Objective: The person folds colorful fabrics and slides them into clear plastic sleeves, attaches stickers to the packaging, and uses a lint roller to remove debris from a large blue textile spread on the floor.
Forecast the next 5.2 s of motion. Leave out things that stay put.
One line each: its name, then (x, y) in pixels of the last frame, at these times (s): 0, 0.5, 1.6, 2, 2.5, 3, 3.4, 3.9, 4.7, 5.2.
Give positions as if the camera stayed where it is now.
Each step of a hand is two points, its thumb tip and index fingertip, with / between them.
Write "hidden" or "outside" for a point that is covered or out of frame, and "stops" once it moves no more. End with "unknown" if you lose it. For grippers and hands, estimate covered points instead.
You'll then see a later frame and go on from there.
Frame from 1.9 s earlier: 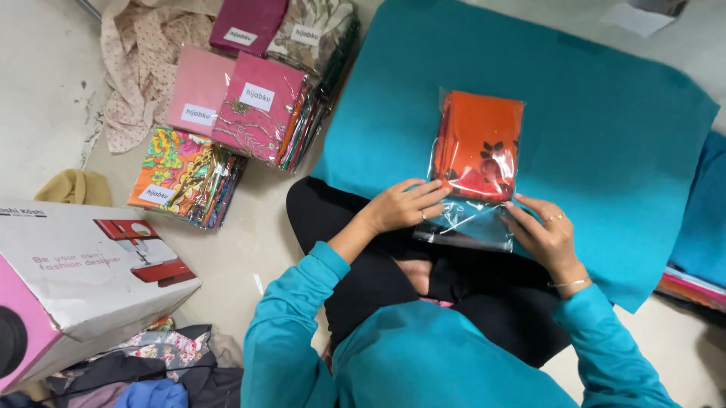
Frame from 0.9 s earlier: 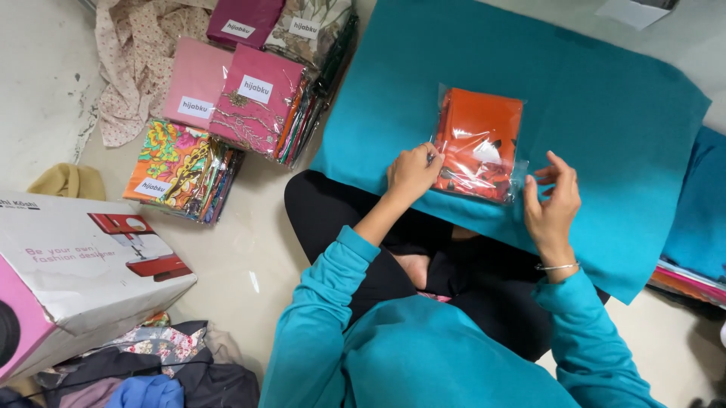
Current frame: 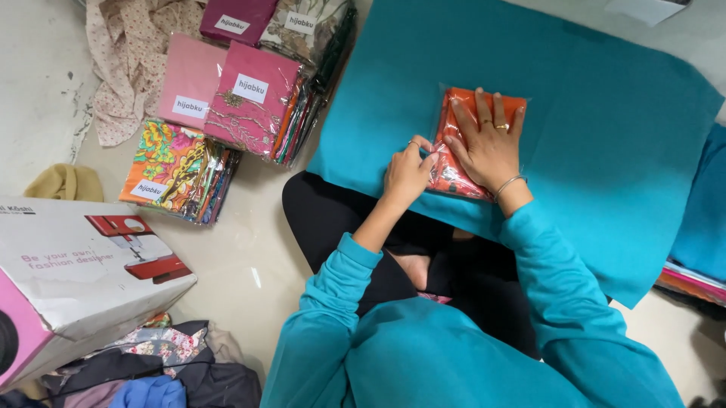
orange floral fabric in clear plastic sleeve: (479, 144) (481, 143) (482, 149) (478, 150) (475, 150) (503, 166) (478, 170) (440, 167) (178, 193) (243, 208)
left hand: (430, 157)/(429, 153) (493, 168)/(480, 122) (481, 165)/(471, 126) (471, 169)/(474, 135) (442, 214)/(454, 168) (477, 123)/(473, 112) (471, 128)/(462, 112) (428, 147)/(424, 129) (167, 181)/(159, 174) (234, 192)/(235, 185)
right hand: (447, 138)/(454, 104) (454, 138)/(453, 103) (458, 136)/(455, 104) (482, 173)/(486, 146) (495, 193)/(494, 179) (575, 131)/(597, 103) (521, 149)/(538, 124) (511, 160)/(524, 136) (499, 174)/(503, 155) (505, 168)/(504, 158)

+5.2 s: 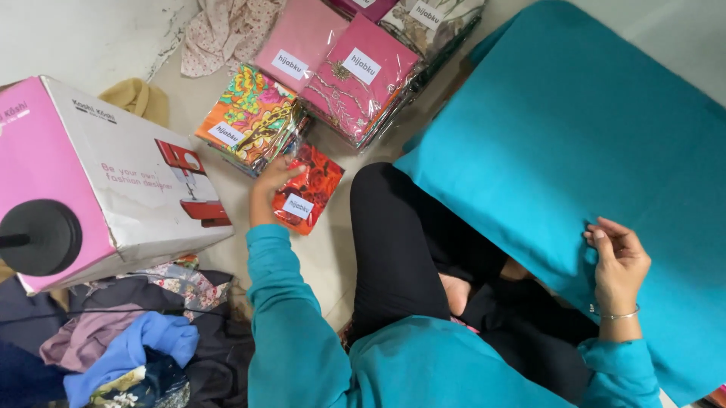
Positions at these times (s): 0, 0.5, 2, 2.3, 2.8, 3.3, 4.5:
orange floral fabric in clear plastic sleeve: (306, 188) (318, 184) (517, 241) stops
left hand: (301, 169)/(302, 163) (307, 167)/(301, 166) (628, 247)/(634, 247) (646, 288)/(653, 287) (646, 305)/(651, 304) (689, 345)/outside (576, 291)/(580, 271)
right hand: (600, 233)/(602, 222) (591, 238)/(590, 229) outside (712, 379)/outside outside outside (716, 292)/(723, 283)

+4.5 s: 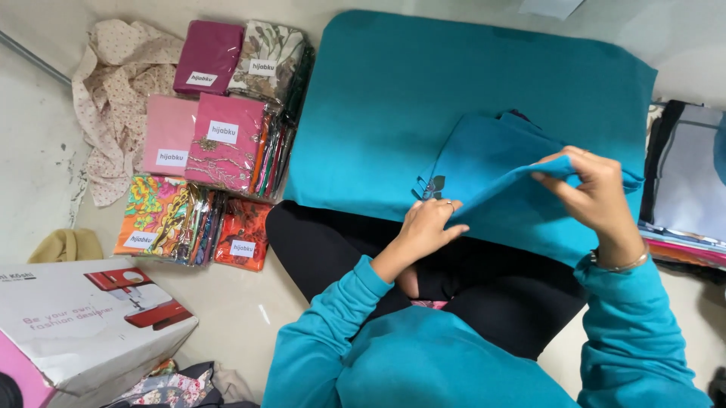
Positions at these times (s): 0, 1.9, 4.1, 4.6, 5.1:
blue scarf with dark rose print: (516, 164) (558, 159) (480, 157) (473, 130) (473, 130)
left hand: (462, 228)/(458, 209) (414, 139)/(400, 133) (325, 246)/(328, 246) (394, 135)/(393, 114) (383, 126)/(372, 101)

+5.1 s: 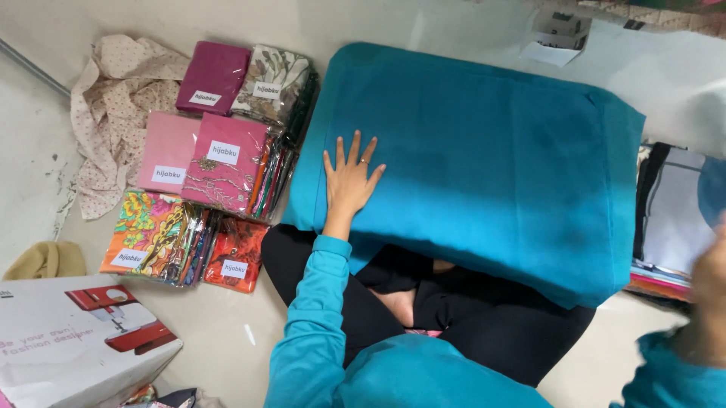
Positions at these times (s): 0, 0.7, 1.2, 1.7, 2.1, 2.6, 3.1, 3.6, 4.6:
white lint roller: hidden (512, 83) (533, 198) (576, 98) (587, 155) (443, 154) (409, 96) (420, 145) (412, 167)
left hand: (385, 166)/(375, 140) (381, 162)/(374, 139) (382, 162)/(376, 139) (380, 163)/(374, 140) (383, 166)/(375, 141) (379, 164)/(363, 138) (378, 157)/(360, 132) (357, 156)/(348, 134) (356, 149)/(343, 130)
right hand: (713, 241)/(713, 222) (509, 123)/(521, 96) (539, 252)/(548, 221) (567, 136)/(584, 111) (589, 200)/(604, 171) (464, 195)/(460, 169) (425, 128)/(423, 106) (452, 177)/(443, 152) (438, 199)/(433, 176)

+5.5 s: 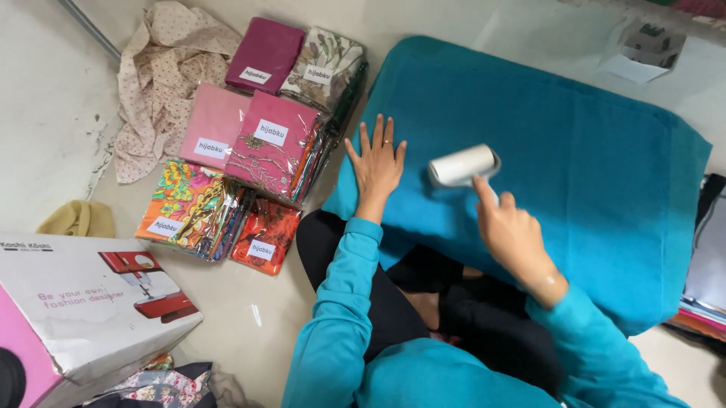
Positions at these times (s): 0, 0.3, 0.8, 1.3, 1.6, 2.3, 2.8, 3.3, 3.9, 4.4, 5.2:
white lint roller: (464, 167) (505, 147) (497, 75) (544, 209) (579, 133) (589, 219) (646, 134) (649, 207) (490, 170) (411, 104) (595, 182)
left hand: (404, 140)/(390, 121) (414, 148)/(393, 121) (409, 148)/(393, 122) (411, 151)/(392, 124) (408, 149)/(390, 123) (411, 151)/(393, 124) (411, 152)/(393, 125) (411, 151)/(394, 124) (401, 171)/(387, 145) (396, 169)/(380, 144) (400, 169)/(379, 142)
right hand: (481, 209)/(479, 178) (517, 186)/(519, 158) (503, 103)/(510, 80) (557, 257)/(566, 225) (587, 172)/(597, 144) (593, 266)/(609, 235) (645, 169)/(661, 144) (657, 258)/(671, 228) (526, 208)/(513, 183) (438, 128)/(431, 106) (613, 223)/(616, 195)

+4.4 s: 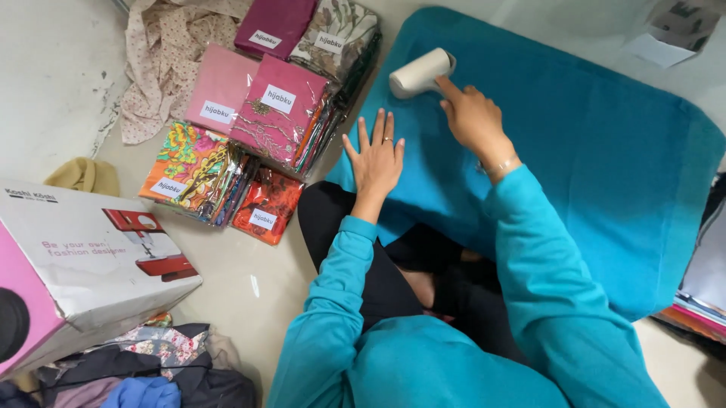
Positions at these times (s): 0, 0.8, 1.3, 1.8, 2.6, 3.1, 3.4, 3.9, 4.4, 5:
blue scarf with dark rose print: (535, 161) (535, 161) (535, 161) (535, 161) (535, 161) (535, 161) (535, 161) (531, 164) (522, 187) (572, 127)
white lint roller: (422, 74) (605, 165) (611, 116) (663, 187) outside hidden hidden hidden hidden hidden
left hand: (402, 141)/(387, 115) (406, 142)/(387, 113) (406, 141)/(386, 112) (408, 143)/(389, 114) (407, 147)/(390, 118) (386, 207)/(345, 186) (389, 214)/(368, 197) (379, 224)/(380, 215) (377, 248)/(375, 233) (410, 87)/(409, 77)
right hand: (448, 101)/(442, 77) (620, 207)/(626, 180) (611, 157)/(627, 129) (651, 230)/(676, 205) outside unknown

